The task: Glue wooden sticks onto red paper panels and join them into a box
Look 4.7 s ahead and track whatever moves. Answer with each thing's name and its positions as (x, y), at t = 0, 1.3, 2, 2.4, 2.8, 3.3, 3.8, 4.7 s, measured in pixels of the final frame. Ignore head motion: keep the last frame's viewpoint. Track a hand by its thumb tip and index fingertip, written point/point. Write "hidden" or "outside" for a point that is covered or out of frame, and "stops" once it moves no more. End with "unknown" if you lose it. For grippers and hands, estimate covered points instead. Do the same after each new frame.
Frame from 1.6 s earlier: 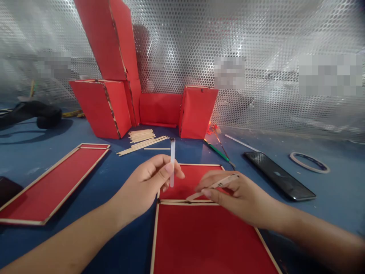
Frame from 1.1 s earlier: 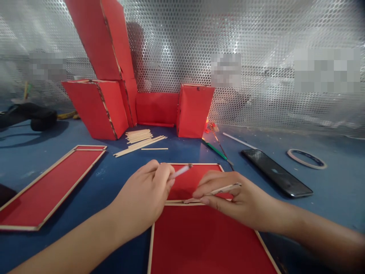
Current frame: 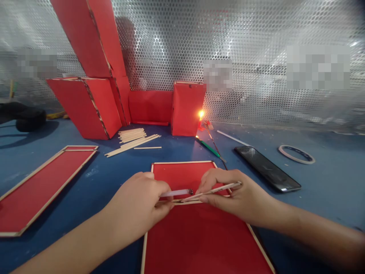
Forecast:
translucent glue stick with burnt tip: (175, 193) (174, 193) (175, 195) (175, 194) (166, 183) (146, 171) (139, 170) (130, 167)
flat wooden craft stick: (212, 192) (258, 191) (279, 191) (286, 189) (300, 189) (228, 171) (218, 169) (215, 175)
left hand: (169, 199)/(162, 209) (169, 200)/(165, 209) (170, 196)/(158, 210) (171, 197)/(162, 210) (178, 193)/(171, 192) (177, 183)/(177, 183) (172, 185)/(168, 190) (161, 174)/(157, 185)
right hand: (199, 196)/(202, 201) (241, 197)/(244, 201) (259, 197)/(265, 201) (265, 188)/(263, 193) (270, 184)/(272, 188) (210, 172)/(224, 177) (200, 171)/(217, 177) (201, 179)/(220, 181)

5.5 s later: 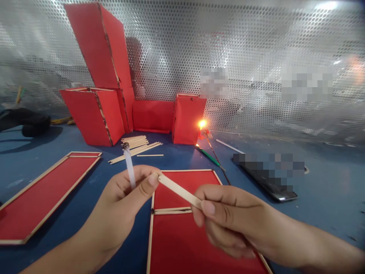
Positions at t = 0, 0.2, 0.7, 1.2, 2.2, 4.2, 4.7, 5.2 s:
translucent glue stick with burnt tip: (130, 167) (131, 167) (134, 168) (124, 168) (188, 199) (158, 179) (173, 176) (192, 192)
flat wooden craft stick: (193, 200) (193, 197) (194, 151) (176, 153) (179, 154) stops
left hand: (159, 175)/(157, 186) (159, 175)/(156, 189) (161, 172)/(162, 173) (143, 156)/(157, 156) (213, 191)/(232, 189) (170, 174)/(178, 169) (180, 172)/(184, 183) (193, 188)/(198, 218)
right hand: (197, 201)/(202, 227) (197, 200)/(203, 225) (198, 154)/(187, 156) (177, 155)/(173, 154) (246, 189)/(245, 198) (254, 144)/(248, 146) (317, 111)/(305, 127) (204, 214)/(190, 188)

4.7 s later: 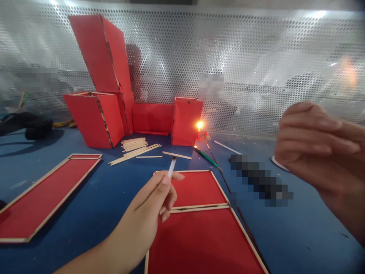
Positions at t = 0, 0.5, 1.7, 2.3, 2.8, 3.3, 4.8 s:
translucent glue stick with burnt tip: (169, 174) (186, 189) (194, 197) (192, 195) stops
left hand: (175, 170)/(180, 181) (186, 184)/(191, 212) (191, 191)/(188, 220) (198, 195)/(194, 211) (197, 197)/(191, 213) (196, 201)/(194, 208) (189, 195)/(184, 217)
right hand: (299, 114)/(290, 128) (198, 210)/(186, 186) (201, 212)/(209, 225) (239, 202)/(237, 207) (250, 185)/(245, 190) (205, 189)/(203, 186) (240, 140)/(233, 163)

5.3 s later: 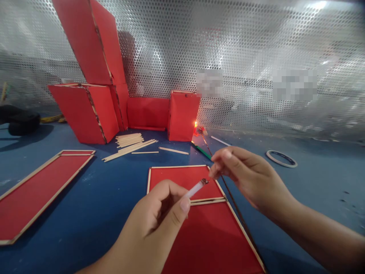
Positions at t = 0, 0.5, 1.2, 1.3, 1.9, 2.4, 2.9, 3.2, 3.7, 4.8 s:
translucent glue stick with burnt tip: (191, 193) (187, 190) (189, 191) (192, 196) (192, 196) (187, 190) (186, 191) (192, 197) (189, 193) (162, 190)
left hand: (190, 191)/(188, 211) (188, 190)/(185, 209) (188, 191)/(185, 210) (191, 195)/(187, 215) (192, 195)/(189, 215) (186, 190)/(183, 209) (187, 188)/(182, 211) (192, 194)/(187, 215) (190, 192)/(186, 214) (189, 196)/(182, 201)
right hand: (217, 151)/(213, 164) (202, 178)/(212, 173) (204, 176)/(212, 168) (210, 163)/(213, 165) (202, 174)/(209, 171) (204, 188)/(210, 180) (214, 190)/(214, 183) (223, 147)/(217, 162) (205, 166)/(210, 165) (222, 178)/(203, 176)

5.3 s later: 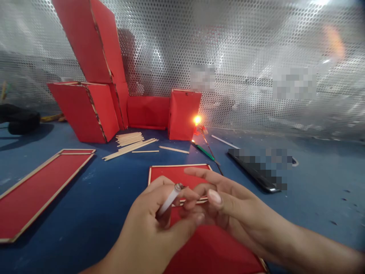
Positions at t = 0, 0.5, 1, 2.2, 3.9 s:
translucent glue stick with burnt tip: (168, 202) (159, 193) (163, 199) (169, 193) (194, 201)
left hand: (197, 213)/(196, 210) (187, 191)/(183, 203) (196, 205)/(193, 212) (187, 188)/(176, 215) (191, 195)/(193, 221)
right hand: (205, 191)/(188, 174) (201, 179)/(199, 173) (191, 209)/(193, 211) (192, 203)/(196, 200) (221, 201)/(218, 211)

